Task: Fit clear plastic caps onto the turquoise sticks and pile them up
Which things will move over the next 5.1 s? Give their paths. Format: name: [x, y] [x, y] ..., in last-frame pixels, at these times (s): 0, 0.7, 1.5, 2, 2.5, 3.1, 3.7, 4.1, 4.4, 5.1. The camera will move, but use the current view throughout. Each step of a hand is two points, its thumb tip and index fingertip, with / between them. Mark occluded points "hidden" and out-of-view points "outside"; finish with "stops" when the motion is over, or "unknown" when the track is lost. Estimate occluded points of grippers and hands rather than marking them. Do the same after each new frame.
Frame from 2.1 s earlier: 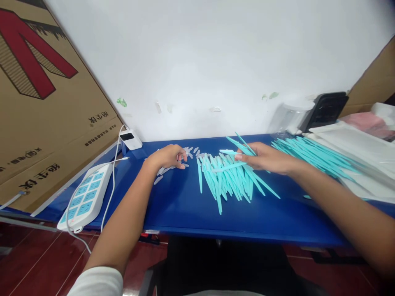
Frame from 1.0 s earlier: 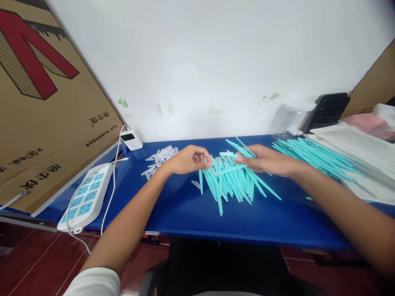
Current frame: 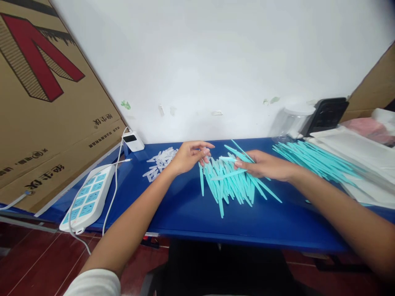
bunch of turquoise sticks: [241, 161] [239, 165] [237, 172] [236, 171] [236, 168] [238, 165] stops
clear plastic cap: [206, 153] [217, 151] [221, 164] [222, 164] [220, 163] hidden hidden hidden hidden hidden
left hand: [212, 151]/[214, 148] [217, 152]/[218, 149] [224, 165]/[223, 163] [227, 166]/[225, 164] [224, 164]/[224, 162] [185, 160]/[184, 160] [181, 169]/[181, 165] [195, 168]/[184, 166] [197, 164]/[188, 167] [198, 164]/[195, 164]
right hand: [235, 164]/[238, 170] [234, 172]/[244, 173] [235, 181]/[248, 178] [233, 180]/[242, 178] [234, 171]/[236, 175] [234, 170]/[244, 172] [234, 171]/[242, 173] [235, 168]/[234, 173] [236, 162]/[234, 172] [236, 163]/[234, 173]

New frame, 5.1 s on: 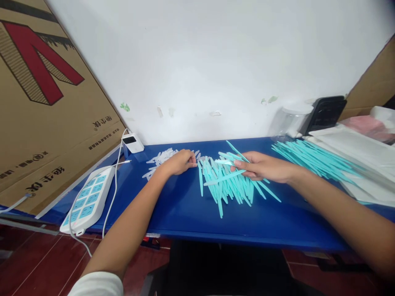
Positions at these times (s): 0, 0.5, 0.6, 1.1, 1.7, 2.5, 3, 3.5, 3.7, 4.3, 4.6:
bunch of turquoise sticks: [238, 164] [238, 166] [238, 166] [237, 177] [237, 177] [236, 175] [237, 172] stops
clear plastic cap: [195, 162] [208, 150] [210, 149] [220, 155] [220, 158] hidden hidden hidden hidden hidden hidden
clear plastic cap: hidden hidden hidden hidden hidden hidden hidden hidden [194, 157] [220, 158] [224, 159]
left hand: [198, 164]/[195, 164] [211, 149]/[212, 146] [212, 149]/[213, 146] [217, 154]/[220, 152] [218, 155]/[220, 155] [200, 155]/[194, 158] [193, 159]/[195, 158] [191, 161]/[190, 163] [194, 157]/[194, 161] [219, 158]/[219, 156] [221, 162]/[223, 158]
right hand: [234, 163]/[233, 173] [236, 164]/[234, 176] [235, 164]/[234, 177] [235, 177]/[236, 191] [235, 179]/[236, 192] [236, 176]/[247, 181] [236, 174]/[249, 174] [237, 174]/[249, 176] [237, 172]/[248, 176] [237, 171]/[246, 175] [235, 172]/[245, 175]

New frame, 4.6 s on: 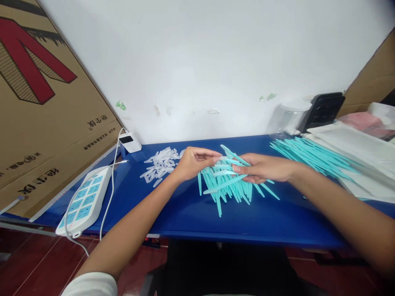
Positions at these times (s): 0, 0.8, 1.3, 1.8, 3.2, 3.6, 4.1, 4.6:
bunch of turquoise sticks: [235, 168] [235, 170] [235, 171] [232, 174] [227, 174] [229, 178] [258, 135] [271, 138]
left hand: [219, 161]/[221, 156] [218, 160]/[221, 155] [220, 163]/[223, 158] [225, 168]/[225, 164] [223, 157]/[234, 152] [232, 166]/[251, 170] [215, 149]/[222, 144] [224, 157]/[229, 165]
right hand: [233, 171]/[243, 174] [235, 174]/[245, 175] [234, 174]/[244, 175] [228, 178]/[232, 178] [223, 183]/[231, 192] [222, 189]/[218, 188] [250, 129]/[248, 139] [278, 114]/[275, 141]

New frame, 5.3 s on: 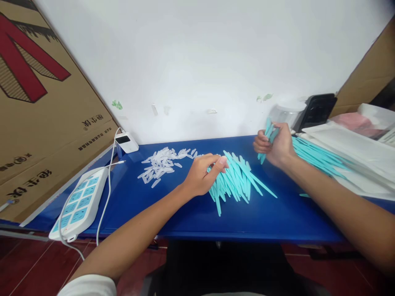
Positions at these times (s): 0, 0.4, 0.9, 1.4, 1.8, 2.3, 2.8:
bunch of turquoise sticks: [268, 137] [269, 139] [268, 142] [269, 142] [270, 143] [260, 161] [256, 172]
left hand: [225, 160]/[230, 171] [228, 163]/[230, 176] [230, 165]/[230, 179] [231, 166]/[229, 180] [230, 165]/[229, 180] [211, 161]/[191, 170] [214, 192]/[189, 178]
right hand: [271, 119]/[270, 139] [272, 117]/[275, 140] [269, 119]/[273, 142] [269, 121]/[274, 140] [267, 119]/[268, 136] [240, 151]/[247, 155] [246, 156]/[256, 159]

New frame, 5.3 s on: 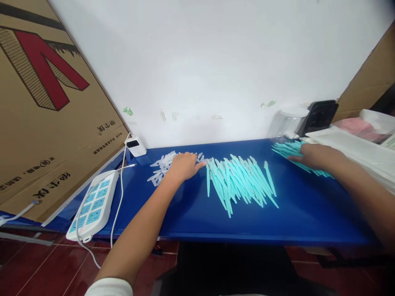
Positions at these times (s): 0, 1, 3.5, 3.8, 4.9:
bunch of turquoise sticks: [299, 160] [270, 132] [260, 136] [257, 139] [248, 152]
clear plastic cap: hidden hidden hidden [195, 159] [219, 155]
left hand: [206, 163]/[194, 165] [207, 163]/[196, 165] [192, 156]/[192, 155] [195, 162]/[197, 160] [216, 155]/[214, 155]
right hand: [287, 157]/[302, 159] [264, 124]/[264, 132] [251, 134]/[257, 138] [247, 141]/[255, 146] [239, 160]/[246, 164]

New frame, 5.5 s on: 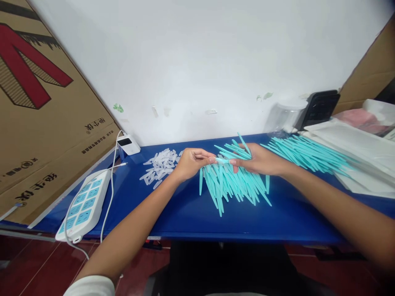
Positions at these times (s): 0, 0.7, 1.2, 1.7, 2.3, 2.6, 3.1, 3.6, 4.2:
clear plastic cap: hidden hidden [197, 158] [195, 159] [210, 155] [216, 158] hidden hidden hidden
left hand: [216, 161]/[215, 159] [196, 153]/[198, 153] [193, 157]/[198, 157] [194, 158]/[193, 160] [209, 155]/[208, 153] [217, 158]/[214, 156] [195, 155]/[206, 153] [194, 158]/[197, 158] [199, 159]/[205, 158]
right hand: [229, 161]/[237, 170] [232, 153]/[237, 155] [231, 159]/[232, 158] [229, 161]/[240, 168] [231, 160]/[249, 163] [227, 159]/[245, 165] [232, 151]/[239, 159] [232, 154]/[239, 161] [232, 155]/[240, 161]

